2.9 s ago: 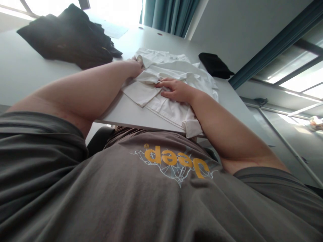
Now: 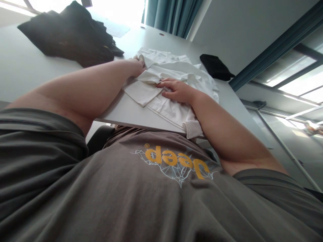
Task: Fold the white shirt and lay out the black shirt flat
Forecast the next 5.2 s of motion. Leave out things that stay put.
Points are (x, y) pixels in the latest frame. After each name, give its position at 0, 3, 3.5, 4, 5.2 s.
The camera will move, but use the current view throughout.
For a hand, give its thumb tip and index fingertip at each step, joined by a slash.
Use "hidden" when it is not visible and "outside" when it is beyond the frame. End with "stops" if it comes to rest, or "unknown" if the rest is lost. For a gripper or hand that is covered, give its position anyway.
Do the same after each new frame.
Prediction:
crumpled black shirt: (72, 36) (72, 36) (72, 36) (72, 36) (64, 34)
right hand: (160, 96)/(154, 89) (158, 100)/(163, 102) (185, 89)/(187, 85) (182, 88)/(183, 83) (183, 88)/(181, 83)

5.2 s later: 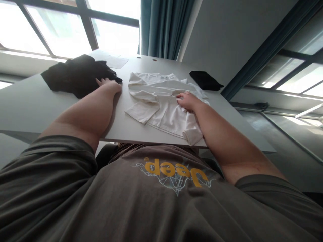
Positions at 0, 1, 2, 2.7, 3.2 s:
crumpled black shirt: (79, 76) (75, 78) stops
left hand: (122, 87)/(113, 83) (115, 87)/(110, 83) unknown
right hand: (178, 102)/(176, 98) (177, 102)/(175, 98) (154, 113)/(157, 115) (151, 117)/(148, 118) (160, 105)/(155, 104)

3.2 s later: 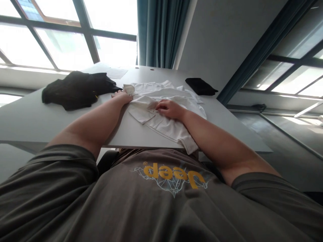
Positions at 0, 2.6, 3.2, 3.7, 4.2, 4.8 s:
white shirt: (167, 109) (160, 114) (159, 115) (165, 115) (163, 116) (161, 116)
left hand: (133, 97)/(125, 90) (113, 89)/(109, 85) unknown
right hand: (158, 111)/(154, 110) (175, 108)/(179, 110) (175, 107)/(178, 110) (175, 108)/(177, 110) (185, 107)/(186, 109) (177, 122)/(176, 122)

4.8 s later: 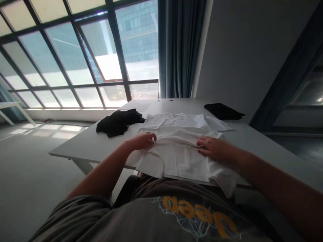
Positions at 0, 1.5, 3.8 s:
white shirt: (182, 143) (187, 147) (180, 145)
left hand: (152, 143)/(155, 141) (159, 126)/(159, 124) unknown

